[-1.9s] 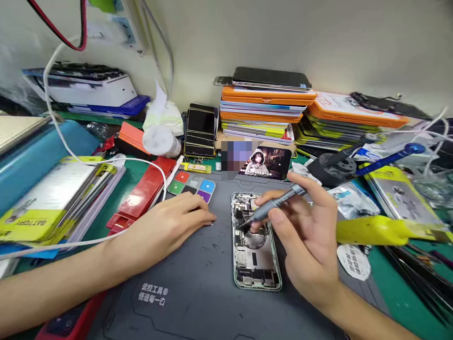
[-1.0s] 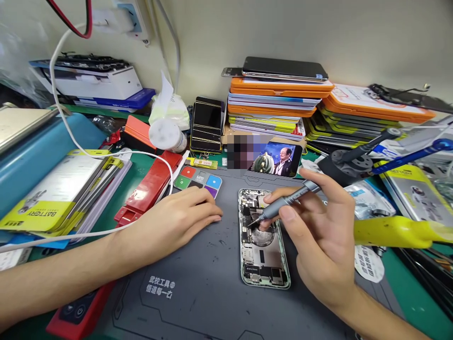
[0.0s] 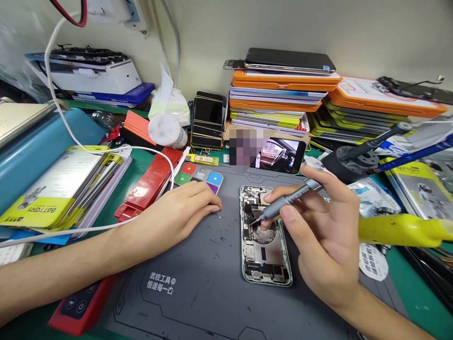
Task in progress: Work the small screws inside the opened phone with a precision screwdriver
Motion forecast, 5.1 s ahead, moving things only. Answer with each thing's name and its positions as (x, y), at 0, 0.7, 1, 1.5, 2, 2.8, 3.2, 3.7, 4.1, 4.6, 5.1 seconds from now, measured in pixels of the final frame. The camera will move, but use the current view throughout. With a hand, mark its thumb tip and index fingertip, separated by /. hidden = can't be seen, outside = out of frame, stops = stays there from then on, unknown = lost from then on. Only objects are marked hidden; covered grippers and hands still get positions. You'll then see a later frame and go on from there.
gray precision screwdriver: (285, 202) (257, 215) (271, 211) (271, 211) (268, 207) (263, 209) (262, 208) (265, 207) (283, 243) (273, 233) (263, 236)
left hand: (214, 204)/(218, 211) (210, 202)/(219, 208) (217, 207)/(223, 211) (226, 241)/(242, 236) (226, 239)/(240, 235) (226, 244)/(235, 241) (226, 245)/(235, 240) (228, 247)/(237, 233) (226, 261)/(248, 245) (225, 263)/(244, 247) (222, 263)/(244, 247)
right hand: (287, 203)/(303, 170) (257, 225)/(258, 195) (273, 217)/(285, 185) (277, 207)/(286, 177) (275, 201)/(279, 176) (268, 204)/(270, 178) (268, 202)/(269, 179) (273, 199)/(273, 175) (283, 249)/(298, 225) (278, 239)/(274, 209) (273, 262)/(264, 218)

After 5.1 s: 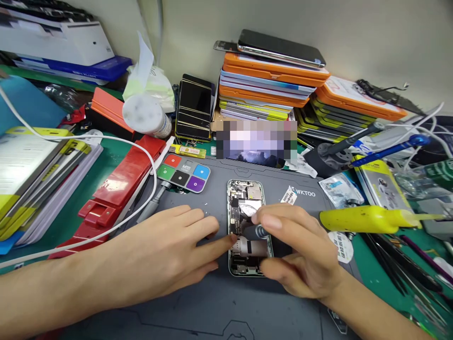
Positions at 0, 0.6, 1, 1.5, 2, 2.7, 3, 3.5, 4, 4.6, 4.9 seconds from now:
gray precision screwdriver: (253, 231) (260, 243) (253, 251) (257, 239) (255, 236) (322, 219) (300, 217) (280, 220) (287, 222) (309, 240) (295, 243)
left hand: (208, 257)/(231, 240) (207, 258)/(236, 247) (214, 257)/(234, 248) (195, 180)/(201, 181) (203, 200)/(204, 203) (223, 221)/(206, 245) (248, 249)/(216, 274) (235, 281)/(199, 295) (245, 280)/(229, 270) (234, 249)/(237, 256) (234, 256)/(238, 260)
right hand: (262, 256)/(257, 214) (283, 250)/(266, 230) (273, 247)/(252, 232) (261, 236)/(257, 217) (263, 239)/(250, 222) (333, 216)/(362, 166) (326, 209)/(319, 177) (298, 213)/(296, 177) (330, 204)/(316, 176) (330, 240)/(335, 205) (316, 249)/(319, 210)

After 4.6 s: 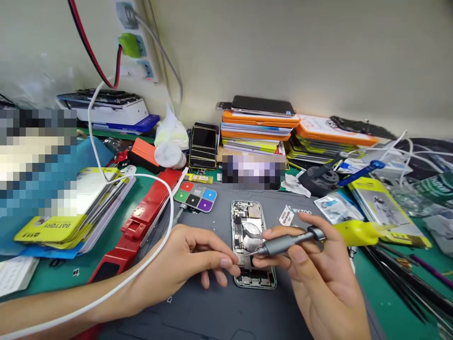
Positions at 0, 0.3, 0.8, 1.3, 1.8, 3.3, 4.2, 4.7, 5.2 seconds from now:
gray precision screwdriver: (285, 244) (274, 245) (277, 245) (270, 245) (269, 241) (266, 245) (264, 243) (266, 242) (268, 242)
left hand: (234, 256)/(237, 263) (234, 261)/(237, 265) (236, 256)/(239, 265) (236, 259)/(240, 265) (239, 266)/(240, 266) (240, 270)/(239, 274) (241, 279)/(234, 275) (233, 262)/(236, 266) (235, 264)/(236, 268)
right hand: (298, 243)/(299, 216) (288, 248)/(289, 220) (286, 240)/(289, 219) (281, 239)/(283, 216) (280, 237)/(280, 213) (278, 236)/(276, 209) (274, 234)/(273, 210) (276, 235)/(277, 211) (275, 235)/(280, 214)

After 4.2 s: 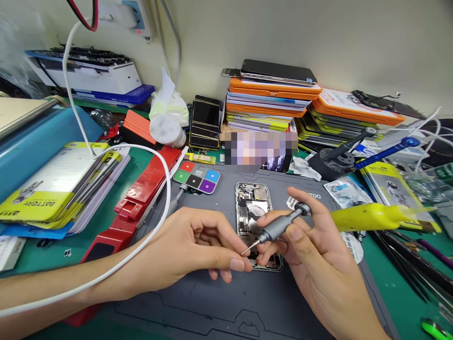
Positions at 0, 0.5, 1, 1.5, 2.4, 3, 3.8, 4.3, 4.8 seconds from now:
left hand: (252, 265)/(243, 259) (242, 246)/(245, 250) (243, 248)/(245, 252) (246, 249)/(244, 252) (247, 253)/(245, 255) (247, 255)/(244, 256) (245, 256)/(244, 258) stops
right hand: (291, 217)/(289, 191) (293, 218)/(294, 192) (293, 218)/(298, 195) (292, 220)/(295, 197) (296, 223)/(291, 195) (296, 223)/(292, 194) (294, 223)/(294, 195) (297, 226)/(297, 194) (295, 227)/(294, 193)

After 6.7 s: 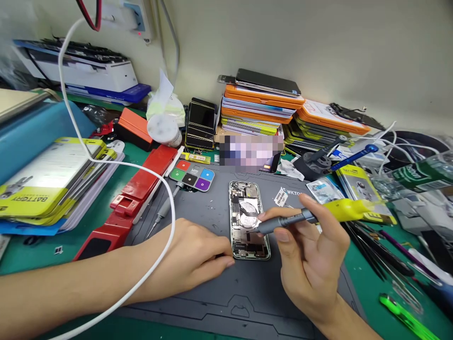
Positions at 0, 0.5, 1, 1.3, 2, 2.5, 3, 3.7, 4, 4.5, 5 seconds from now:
gray precision screwdriver: (283, 222) (282, 224) (266, 208) (255, 212) (247, 218) (249, 219) (248, 218) (312, 181) (278, 167) (279, 170) (279, 170)
right hand: (276, 228)/(299, 196) (275, 228)/(301, 199) (262, 215)/(279, 184) (252, 223)/(262, 191) (262, 231)/(250, 201) (256, 227)/(249, 200) (247, 227)/(249, 199) (300, 185)/(301, 162) (273, 177)/(267, 159) (273, 178)/(268, 156) (274, 178)/(267, 154)

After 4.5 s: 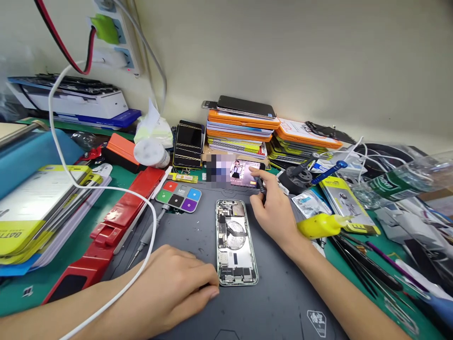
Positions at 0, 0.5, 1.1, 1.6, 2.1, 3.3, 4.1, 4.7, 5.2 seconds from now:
gray precision screwdriver: (261, 186) (261, 187) (263, 179) (258, 182) (220, 211) (253, 244) (247, 247) stops
left hand: (211, 287)/(210, 297) (211, 287)/(210, 296) (210, 280)/(204, 288) (210, 283)/(198, 288) (211, 281)/(198, 286) (218, 293)/(234, 267) (214, 274)/(230, 272) (214, 278)/(231, 268) (213, 280)/(231, 274)
right hand: (257, 194)/(250, 173) (257, 194)/(249, 172) (257, 187)/(259, 164) (247, 187)/(262, 157) (220, 215)/(219, 203) (259, 232)/(263, 213) (255, 235)/(263, 216) (253, 235)/(261, 214) (250, 236)/(257, 214)

